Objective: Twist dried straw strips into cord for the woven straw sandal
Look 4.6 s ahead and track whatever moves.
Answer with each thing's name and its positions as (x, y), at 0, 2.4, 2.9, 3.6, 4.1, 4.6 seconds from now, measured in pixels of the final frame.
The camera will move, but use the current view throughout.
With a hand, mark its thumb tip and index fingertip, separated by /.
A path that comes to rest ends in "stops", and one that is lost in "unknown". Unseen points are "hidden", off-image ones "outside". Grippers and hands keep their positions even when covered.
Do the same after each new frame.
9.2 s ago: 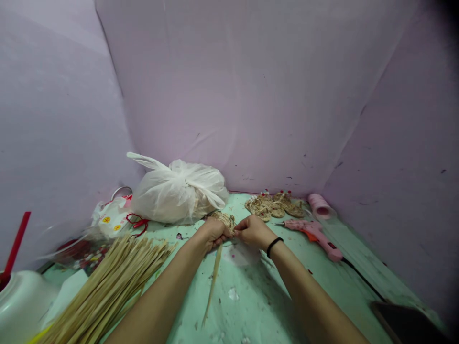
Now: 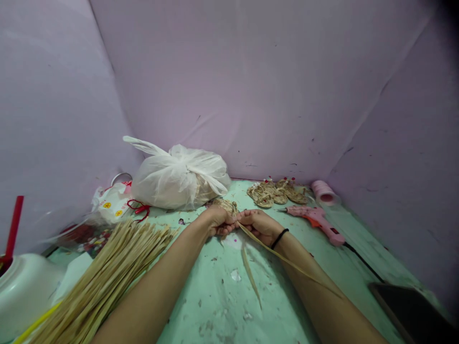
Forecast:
dried straw strip: hidden (151, 254) (145, 220) (257, 243) (257, 249) (257, 248)
right hand: (237, 224)/(237, 222) (163, 248)/(160, 251) (160, 194)/(166, 196) (238, 219)/(237, 222) (239, 224)/(238, 224) (242, 223)/(240, 227)

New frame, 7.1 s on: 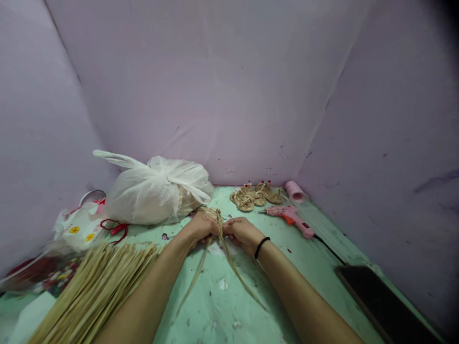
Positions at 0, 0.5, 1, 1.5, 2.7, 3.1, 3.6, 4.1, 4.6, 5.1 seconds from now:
left hand: (218, 234)/(220, 235) (218, 231)/(214, 235) (222, 238)/(221, 238) (221, 234)/(219, 239) (215, 236)/(216, 238) (216, 232)/(214, 234) (217, 230)/(212, 230) (217, 233)/(214, 232) (220, 236)/(219, 239) (221, 222)/(220, 228)

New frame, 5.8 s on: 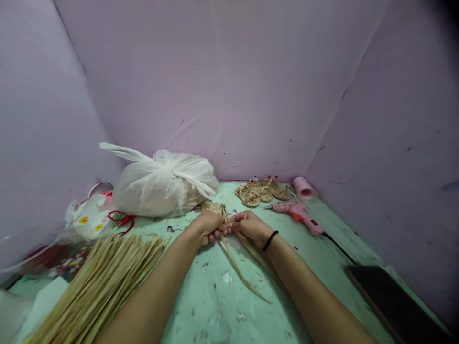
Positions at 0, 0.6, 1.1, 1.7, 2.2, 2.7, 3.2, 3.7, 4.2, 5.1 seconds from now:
dried straw strip: (253, 253) (257, 250) (257, 251) (257, 255) (266, 280) (199, 271) (206, 268) (213, 268) (211, 273) (243, 266)
left hand: (225, 230)/(228, 231) (222, 239)/(217, 240) (223, 233)/(218, 236) (230, 226)/(229, 228) (226, 229)/(225, 228) (224, 225)/(223, 226) (223, 229)/(225, 230) (223, 225)/(227, 232) (226, 236)/(226, 238) (228, 227)/(229, 230)
right hand: (229, 229)/(226, 231) (231, 228)/(229, 224) (230, 228)/(229, 225) (229, 227)/(227, 225) (226, 233)/(230, 232) (233, 214)/(232, 219) (227, 230)/(229, 231) (227, 229)/(227, 230) (227, 229)/(227, 228) (229, 226)/(229, 224)

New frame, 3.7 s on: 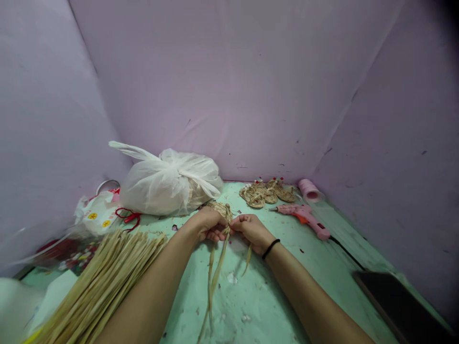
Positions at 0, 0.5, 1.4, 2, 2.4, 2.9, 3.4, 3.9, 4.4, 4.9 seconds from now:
dried straw strip: (218, 268) (216, 272) (248, 267) (240, 270) (232, 273) (252, 275) (253, 275) stops
left hand: (228, 225)/(232, 232) (231, 236)/(231, 238) (233, 228)/(234, 230) (234, 223)/(222, 222) (221, 228)/(221, 229) (236, 238)/(236, 235) (232, 225)/(235, 230) (230, 232)/(228, 233) (232, 228)/(226, 231) (229, 229)/(224, 229)
right hand: (232, 229)/(232, 230) (232, 229)/(232, 228) (234, 227)/(234, 224) (230, 223)/(234, 225) (231, 224)/(233, 225) (236, 230)/(236, 227) (229, 225)/(233, 227) (233, 229)/(232, 232) (233, 236)/(233, 241) (234, 229)/(237, 235)

